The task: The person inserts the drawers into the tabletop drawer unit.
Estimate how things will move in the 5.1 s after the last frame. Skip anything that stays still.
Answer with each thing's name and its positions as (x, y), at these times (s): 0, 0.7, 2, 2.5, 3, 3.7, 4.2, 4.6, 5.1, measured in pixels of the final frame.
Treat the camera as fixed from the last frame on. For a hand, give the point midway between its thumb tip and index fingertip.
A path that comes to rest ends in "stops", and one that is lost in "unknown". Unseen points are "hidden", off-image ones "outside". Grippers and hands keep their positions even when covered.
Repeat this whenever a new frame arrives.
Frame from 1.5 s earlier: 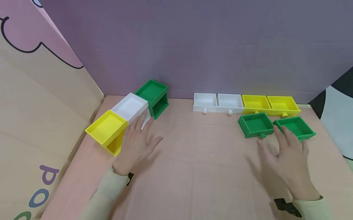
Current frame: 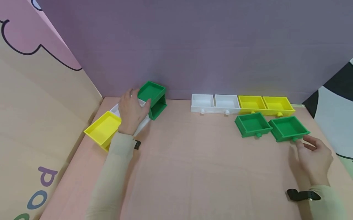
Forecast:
green plastic drawer: (289, 128) (289, 128) (290, 128) (295, 124) (289, 120) (272, 114) (256, 114) (247, 114) (236, 116)
right hand: (304, 136) (300, 137) (303, 137) (303, 132) (300, 130) (281, 122) (268, 121) (259, 122) (250, 123)

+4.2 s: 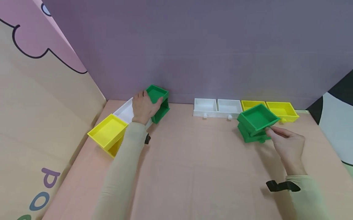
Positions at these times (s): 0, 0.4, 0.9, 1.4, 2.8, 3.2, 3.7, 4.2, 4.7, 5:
green plastic drawer: (259, 119) (249, 119) (239, 120) (226, 122) (191, 125) (185, 123) (178, 119) (173, 116) (170, 117) (169, 116)
right hand: (271, 126) (262, 126) (253, 128) (241, 130) (206, 130) (199, 128) (192, 123) (187, 121) (183, 120) (183, 120)

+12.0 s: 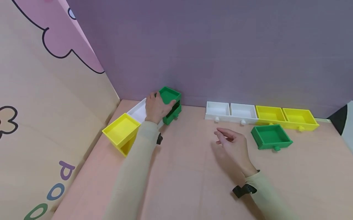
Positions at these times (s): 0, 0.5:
right hand: (222, 130) (249, 135)

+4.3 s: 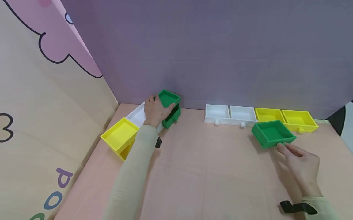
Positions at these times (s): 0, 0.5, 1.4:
green plastic drawer: (273, 133) (268, 130) (246, 127)
right hand: (286, 142) (280, 139) (258, 135)

